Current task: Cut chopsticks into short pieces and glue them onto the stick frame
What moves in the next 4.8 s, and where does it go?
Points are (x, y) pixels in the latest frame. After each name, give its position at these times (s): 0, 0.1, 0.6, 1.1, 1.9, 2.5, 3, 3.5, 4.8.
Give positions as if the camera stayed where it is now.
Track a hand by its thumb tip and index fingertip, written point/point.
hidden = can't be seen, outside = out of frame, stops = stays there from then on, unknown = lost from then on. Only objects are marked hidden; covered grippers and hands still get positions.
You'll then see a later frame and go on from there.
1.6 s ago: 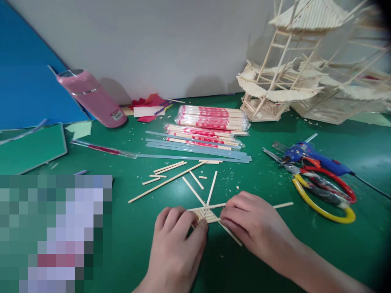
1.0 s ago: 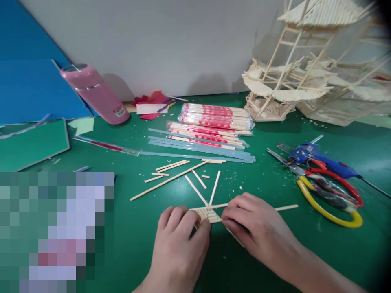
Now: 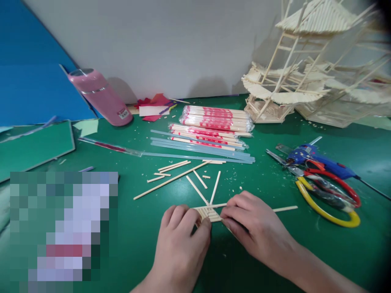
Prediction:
long wooden chopstick: (255, 213) (257, 215) (257, 220) (283, 243) (249, 241) (250, 233) (223, 226) (226, 226) (215, 207)
red and yellow scissors: (316, 187) (316, 187) (316, 187) (316, 187) (316, 187) (301, 178) (310, 202) (284, 205) (284, 213)
left hand: (206, 223)/(210, 228) (206, 225)/(212, 224) (232, 232)/(237, 230) (264, 211)/(267, 218) (255, 205)/(259, 218) (268, 168)/(270, 180) (238, 165)/(244, 177) (252, 172)/(257, 189) (246, 200)/(266, 212)
right hand: (226, 220)/(222, 225) (226, 220)/(222, 225) (242, 217)/(241, 227) (266, 209)/(261, 214) (271, 203)/(257, 196) (330, 201)/(319, 178) (306, 231)/(294, 203) (287, 243)/(284, 185) (292, 244)/(280, 204)

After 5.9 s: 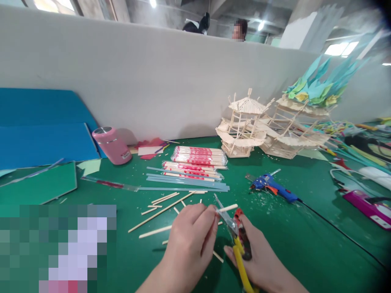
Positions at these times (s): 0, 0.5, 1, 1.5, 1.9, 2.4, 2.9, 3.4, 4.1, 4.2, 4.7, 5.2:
long wooden chopstick: (188, 222) (188, 220) (196, 222) (204, 230) (192, 229) (194, 228) (188, 229) (181, 227) (177, 223) (178, 225) (182, 218) (181, 222)
red and yellow scissors: (237, 238) (234, 236) (237, 241) (240, 253) (232, 241) (219, 226) (212, 225) (206, 219) (201, 215) (203, 221) (203, 207) (205, 215)
left hand: (214, 219)/(220, 220) (211, 215)/(216, 224) (227, 222)/(233, 222) (238, 237)/(243, 234) (213, 211)/(217, 212) (221, 209)/(213, 220) (207, 197)/(201, 224) (197, 195)/(192, 223) (193, 189)/(187, 216) (197, 194)/(190, 221) (194, 188)/(194, 209) (197, 193)/(195, 214)
right hand: (228, 249)/(230, 224) (239, 255)/(236, 217) (245, 241)/(233, 220) (238, 243)/(239, 249) (238, 237)/(241, 248) (233, 235)/(234, 244) (223, 224)/(222, 226) (227, 234)/(222, 208) (216, 217)/(212, 207) (218, 225)/(211, 210) (210, 206)/(206, 200) (217, 215)/(209, 214)

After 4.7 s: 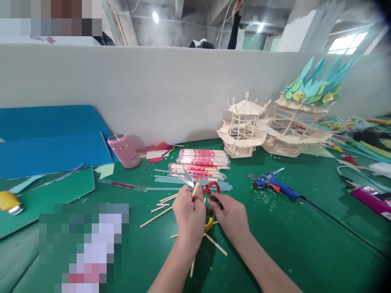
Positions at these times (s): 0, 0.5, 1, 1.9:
red and yellow scissors: (206, 203) (207, 208) (202, 204) (242, 214)
left hand: (197, 184)/(198, 203) (199, 187)/(198, 206) (193, 182)/(188, 204) (203, 194)/(210, 207)
right hand: (213, 202)/(209, 197) (219, 209)/(212, 209) (217, 212)/(215, 191) (234, 225)/(235, 207)

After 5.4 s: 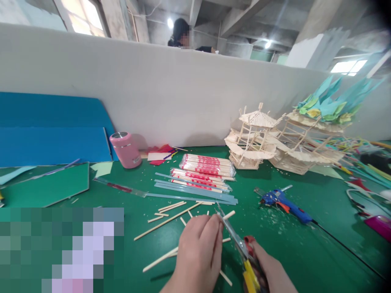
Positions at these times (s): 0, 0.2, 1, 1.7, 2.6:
long wooden chopstick: (189, 242) (193, 243) (199, 247) (202, 250) (199, 249)
red and yellow scissors: hidden (247, 257) (252, 263) (252, 264) (250, 255)
left hand: (217, 228)/(224, 224) (221, 224)/(224, 244) (225, 226)/(221, 249) (228, 227)/(226, 252) (226, 228)/(230, 249)

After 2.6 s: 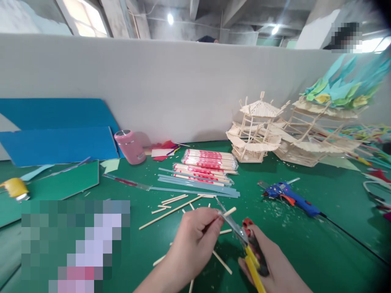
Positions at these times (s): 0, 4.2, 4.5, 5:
long wooden chopstick: (194, 237) (179, 253) (172, 242) (169, 221)
red and yellow scissors: (249, 245) hidden (265, 256) (276, 242)
left hand: (222, 218)/(226, 238) (218, 220)/(218, 236) (209, 212)/(210, 223) (200, 206)/(202, 214)

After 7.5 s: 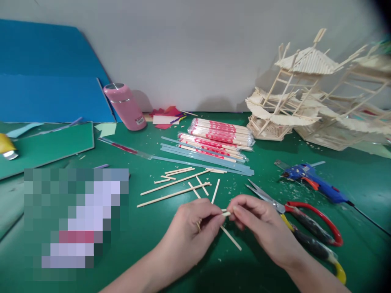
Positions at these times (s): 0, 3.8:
left hand: (223, 216)/(228, 229) (216, 261)/(221, 273)

